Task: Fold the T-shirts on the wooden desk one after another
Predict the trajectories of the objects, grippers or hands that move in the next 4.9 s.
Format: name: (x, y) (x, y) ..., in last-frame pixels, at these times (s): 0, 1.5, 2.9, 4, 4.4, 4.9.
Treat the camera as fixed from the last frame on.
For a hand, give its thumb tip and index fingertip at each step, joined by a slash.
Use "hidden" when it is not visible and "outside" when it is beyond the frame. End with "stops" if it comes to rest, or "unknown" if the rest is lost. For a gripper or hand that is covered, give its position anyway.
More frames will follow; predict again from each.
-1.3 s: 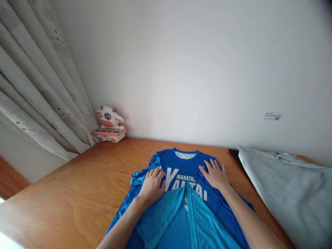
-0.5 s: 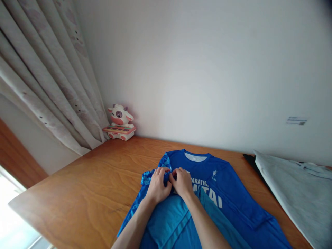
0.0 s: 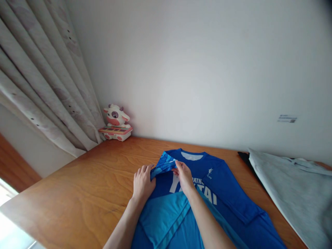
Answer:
blue marathon T-shirt: (191, 203) (196, 199) (194, 203) (192, 203) (193, 200) (195, 196)
left hand: (152, 176)/(154, 166) (170, 151)/(169, 153) (168, 215)/(167, 212) (166, 179)/(167, 179) (171, 154)/(174, 152) (168, 150)/(169, 151)

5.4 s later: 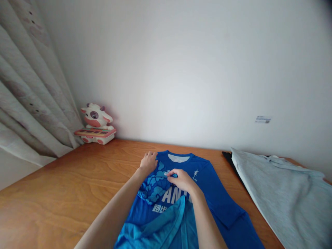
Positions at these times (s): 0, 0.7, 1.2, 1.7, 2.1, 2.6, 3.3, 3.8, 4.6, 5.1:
left hand: (157, 160)/(157, 155) (156, 165)/(159, 163) (156, 180)/(153, 167) (153, 169)/(155, 165) (153, 171)/(155, 164) (139, 197)/(147, 193) (139, 194)/(143, 189) (142, 199)/(147, 197) (141, 196)/(148, 189) (156, 168)/(157, 161)
right hand: (169, 178)/(167, 177) (169, 177)/(168, 172) (168, 177)/(166, 174) (150, 191)/(150, 191) (151, 185)/(152, 194) (149, 196)/(152, 188) (150, 179)/(154, 172) (173, 170)/(174, 172) (152, 179)/(156, 168) (152, 180)/(158, 169)

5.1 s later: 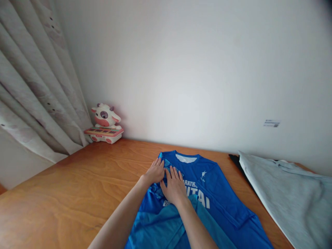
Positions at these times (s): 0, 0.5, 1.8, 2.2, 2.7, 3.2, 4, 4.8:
blue marathon T-shirt: (185, 203) (188, 203) (183, 200) (183, 200) (183, 200) (185, 202) (190, 206) (193, 211)
left hand: (164, 168)/(164, 161) (165, 160)/(165, 154) (171, 160)/(167, 153) (175, 162)/(169, 155) (173, 158)/(172, 151) (170, 177)/(167, 168) (152, 190)/(154, 188) (158, 201)/(159, 197)
right hand: (162, 180)/(166, 169) (162, 178)/(171, 167) (197, 164)/(198, 160) (195, 166)/(199, 159) (198, 165)/(201, 158) (209, 179)/(213, 173) (233, 201)/(226, 193) (234, 208)/(231, 209)

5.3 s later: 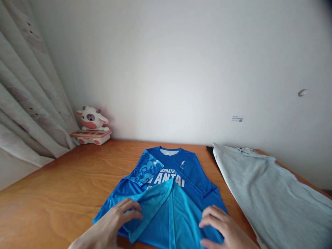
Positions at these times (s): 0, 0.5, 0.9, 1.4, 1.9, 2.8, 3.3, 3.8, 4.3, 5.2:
blue marathon T-shirt: (169, 192) (170, 194) (168, 194) (167, 198) (168, 194) (168, 200) (167, 204) (166, 204) (167, 203) (166, 200)
left hand: outside/(144, 216) (129, 220)/(133, 217) (131, 215)/(136, 212) (113, 176)/(112, 183) (125, 177)/(121, 178) (92, 217)/(100, 213) (133, 216)/(138, 193) (132, 210)/(139, 190) (146, 185)/(145, 172) (163, 177)/(160, 168)
right hand: (202, 237)/(201, 228) outside (193, 248)/outside (233, 195)/(227, 192) (221, 196)/(219, 199) outside (208, 218)/(204, 199) (201, 211)/(201, 198) (187, 189)/(193, 176) (175, 178)/(179, 171)

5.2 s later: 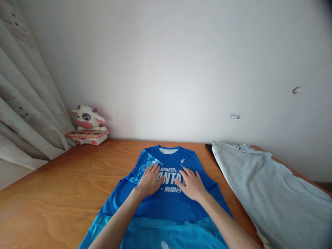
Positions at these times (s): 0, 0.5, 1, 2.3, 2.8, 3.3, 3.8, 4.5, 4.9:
blue marathon T-shirt: (167, 199) (166, 197) (167, 190) (168, 187) (167, 186) (167, 185) (168, 186) (167, 186) (167, 188)
left hand: (163, 176)/(160, 166) (166, 163)/(162, 156) (166, 158)/(162, 152) (164, 155)/(166, 152) (163, 172)/(161, 164) (162, 170)/(163, 164) (147, 183)/(149, 183) (112, 210)/(111, 209) (96, 231)/(98, 231)
right hand: (176, 176)/(179, 169) (171, 163)/(176, 156) (171, 158)/(176, 153) (171, 156)/(175, 151) (172, 155)/(174, 151) (188, 183)/(188, 174) (189, 183)/(190, 174) (217, 204)/(219, 200) (243, 228)/(241, 226)

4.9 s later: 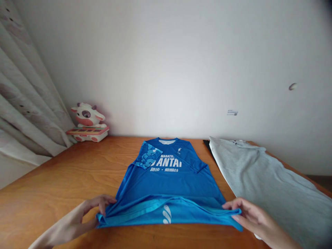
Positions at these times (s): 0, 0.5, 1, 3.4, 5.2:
blue marathon T-shirt: (166, 181) (166, 190) (166, 190) (167, 193) (165, 203)
left hand: (101, 218)/(103, 218) (121, 189)/(125, 188) (137, 179)/(139, 170) (115, 187)/(118, 184) (104, 185)/(104, 190)
right hand: (233, 213)/(232, 213) (240, 235)/(229, 227) (202, 187)/(201, 175) (226, 189)/(217, 197) (225, 189)/(223, 189)

